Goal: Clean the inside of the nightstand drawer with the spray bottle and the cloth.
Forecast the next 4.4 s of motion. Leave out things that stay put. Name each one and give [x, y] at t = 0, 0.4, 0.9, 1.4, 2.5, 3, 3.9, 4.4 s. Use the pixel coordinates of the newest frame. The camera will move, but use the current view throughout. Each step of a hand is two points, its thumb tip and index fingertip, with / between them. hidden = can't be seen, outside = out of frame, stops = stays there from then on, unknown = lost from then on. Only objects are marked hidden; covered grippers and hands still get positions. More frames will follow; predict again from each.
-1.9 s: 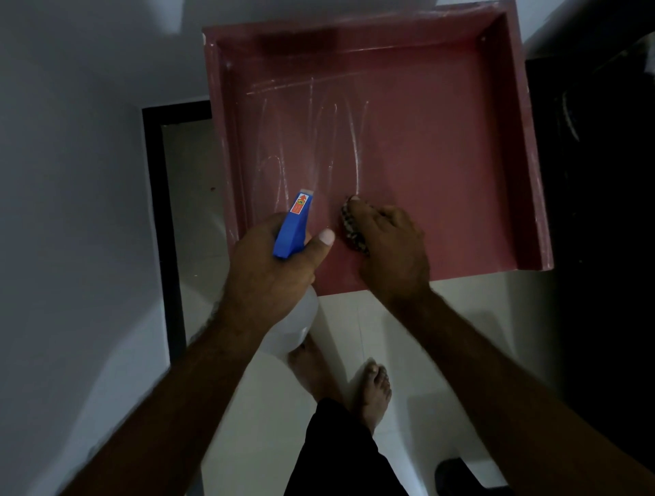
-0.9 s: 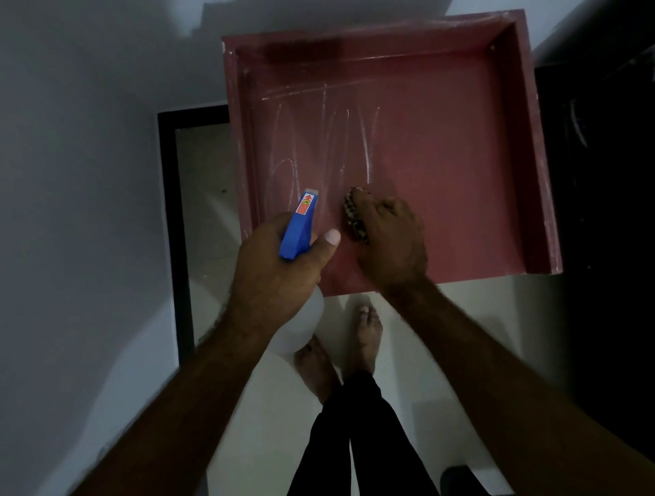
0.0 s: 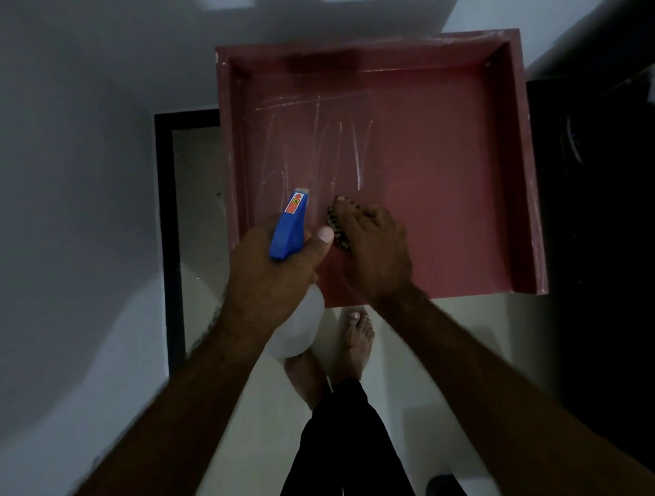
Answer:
spray bottle with blue trigger head: [286, 251] [290, 236] [293, 220] [292, 215] [288, 191] [283, 183] [282, 165] [280, 162]
dark patterned cloth: [340, 223] [345, 213] [339, 205] [345, 197] [368, 173] [360, 166] [370, 147] [357, 142]
left hand: [324, 225]/[307, 246] [327, 210]/[309, 232] [331, 192]/[315, 215] [330, 187]/[315, 211] [325, 162]/[311, 189] [320, 153]/[306, 181] [322, 136]/[309, 162] [318, 134]/[306, 157]
right hand: [347, 247]/[340, 204] [345, 234]/[347, 193] [345, 227]/[340, 189] [358, 216]/[348, 176] [362, 198]/[372, 152] [359, 182]/[371, 141] [368, 177]/[376, 124] [355, 166]/[364, 117]

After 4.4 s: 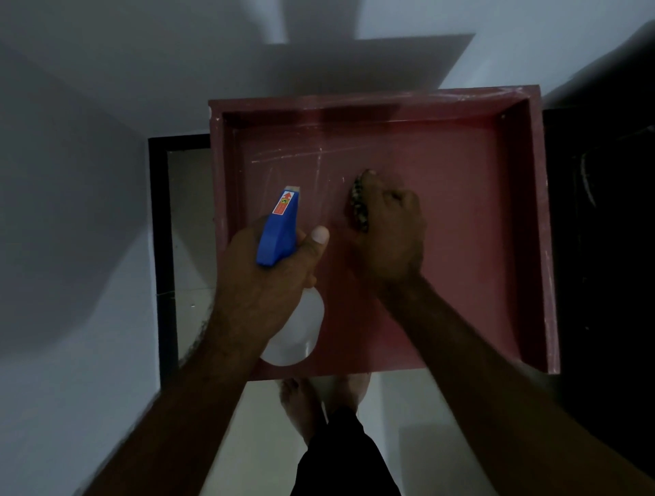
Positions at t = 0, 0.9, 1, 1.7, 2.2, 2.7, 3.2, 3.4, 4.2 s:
spray bottle with blue trigger head: [275, 256] [271, 235] [271, 233] [262, 228] [264, 233] [253, 232] [246, 241] [244, 250] [228, 281]
dark patterned cloth: [360, 201] [375, 174] [348, 179] [375, 157] [381, 151] [323, 155] [344, 163] [315, 178] [334, 203]
left hand: [318, 227]/[305, 246] [315, 205]/[303, 229] [315, 204]/[304, 228] [305, 197]/[295, 223] [308, 201]/[299, 227] [296, 198]/[287, 222] [291, 206]/[284, 231] [288, 216]/[280, 236] [277, 244]/[267, 263]
right hand: [358, 227]/[369, 175] [373, 202]/[380, 149] [352, 204]/[354, 154] [382, 185]/[386, 131] [381, 173]/[387, 124] [333, 175]/[327, 125] [353, 188]/[355, 135] [328, 201]/[318, 150] [344, 228]/[345, 177]

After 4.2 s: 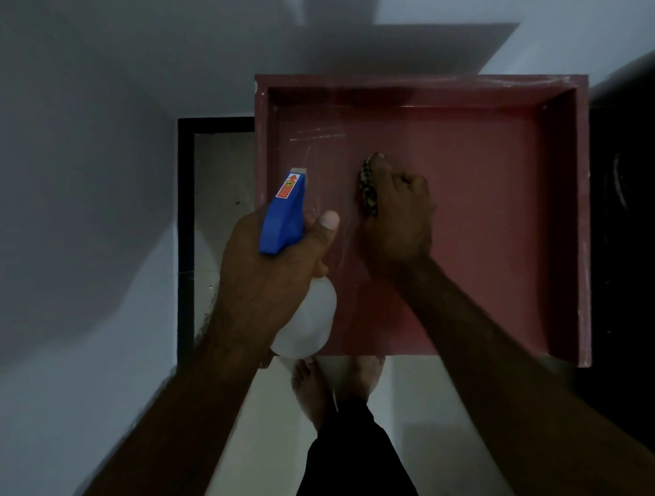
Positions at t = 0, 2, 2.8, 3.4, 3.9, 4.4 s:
spray bottle with blue trigger head: [280, 242] [206, 298] [207, 315] [203, 338] [200, 359] [202, 412]
dark patterned cloth: [368, 185] hidden hidden hidden [342, 320] [340, 337]
left hand: [332, 208]/[316, 229] [260, 279]/[250, 286] [262, 296]/[254, 304] unknown

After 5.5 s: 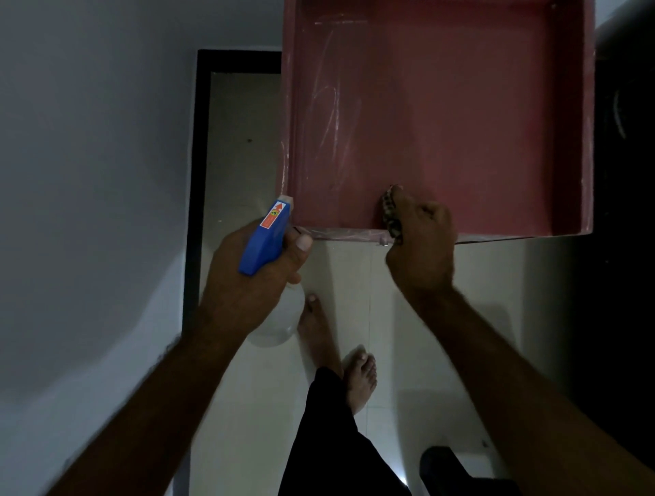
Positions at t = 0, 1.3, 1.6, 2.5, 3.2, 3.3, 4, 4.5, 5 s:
spray bottle with blue trigger head: [260, 259] [223, 228] [225, 216] [224, 176] [214, 149] [213, 150] [217, 127] [221, 105] [223, 86]
dark patterned cloth: [392, 214] [356, 204] [336, 212] [350, 181] [356, 171] [351, 171] [356, 156] [361, 144] [355, 134]
left hand: [301, 237]/[294, 244] [268, 203]/[263, 213] [269, 187]/[265, 202] [269, 152]/[263, 168] [258, 124]/[254, 148] [256, 123]/[252, 148] [264, 96]/[258, 126] [267, 78]/[259, 104] [272, 57]/[262, 87]
right hand: [408, 249]/[397, 194] [379, 232]/[361, 183] [366, 235]/[343, 186] [364, 210]/[358, 158] [367, 205]/[364, 148] [359, 204]/[360, 147] [373, 189]/[369, 132] [373, 178]/[370, 123] [365, 165]/[356, 116]

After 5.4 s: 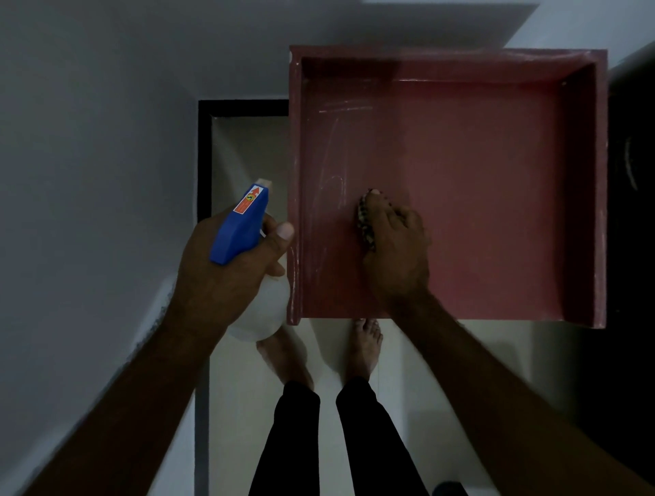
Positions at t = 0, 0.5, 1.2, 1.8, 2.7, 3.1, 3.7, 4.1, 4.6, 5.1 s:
spray bottle with blue trigger head: [234, 246] [237, 240] [239, 228] [239, 211] [240, 196] [241, 191] [239, 183] [240, 175] [242, 165] [239, 150]
dark patterned cloth: [366, 220] [355, 213] [377, 192] [345, 193] [342, 173] [345, 167] [377, 145] [375, 137] [378, 125] [370, 114]
left hand: [282, 223]/[272, 232] [283, 220]/[273, 229] [285, 204]/[275, 216] [284, 187]/[277, 202] [285, 172]/[278, 187] [286, 169]/[280, 183] [284, 160]/[279, 182] [286, 151]/[279, 170] [288, 138]/[281, 159] [283, 128]/[278, 147]
right hand: [373, 250]/[368, 197] [366, 242]/[360, 190] [380, 225]/[383, 170] [356, 218]/[350, 169] [351, 194]/[348, 148] [351, 190]/[351, 142] [380, 171]/[386, 121] [379, 163]/[386, 112] [381, 153]/[388, 100] [373, 123]/[381, 90]

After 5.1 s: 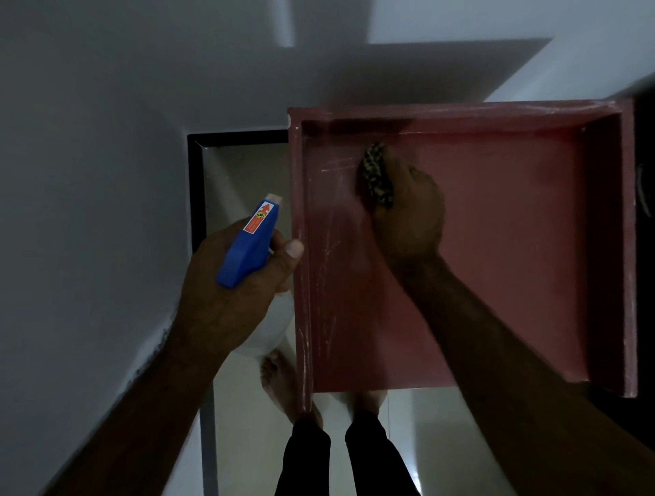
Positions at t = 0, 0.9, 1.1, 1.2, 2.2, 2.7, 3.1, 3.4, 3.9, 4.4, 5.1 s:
spray bottle with blue trigger head: [242, 268] [225, 250] [224, 256] [225, 260] [205, 299] [212, 314] [217, 327] [218, 338] [223, 349] [223, 362] [224, 381]
dark patterned cloth: [378, 175] [363, 163] [329, 166] [333, 164] [348, 181] [347, 209] [347, 222] [342, 236] [345, 257] [332, 289] [352, 305]
left hand: [292, 243]/[285, 250] [276, 228]/[269, 239] [275, 233]/[268, 243] [276, 237]/[269, 247] [257, 275]/[251, 281] [269, 287]/[259, 296] [271, 303]/[263, 303] [271, 316]/[264, 319] [277, 327]/[268, 325] [275, 339]/[268, 335] [277, 363]/[269, 357]
right hand: [381, 185]/[389, 151] [364, 181]/[378, 137] [342, 187]/[345, 137] [346, 187]/[348, 134] [365, 206]/[361, 153] [356, 240]/[352, 186] [358, 251]/[354, 198] [358, 266]/[353, 207] [350, 288]/[358, 230] [347, 318]/[341, 263] [363, 340]/[359, 283]

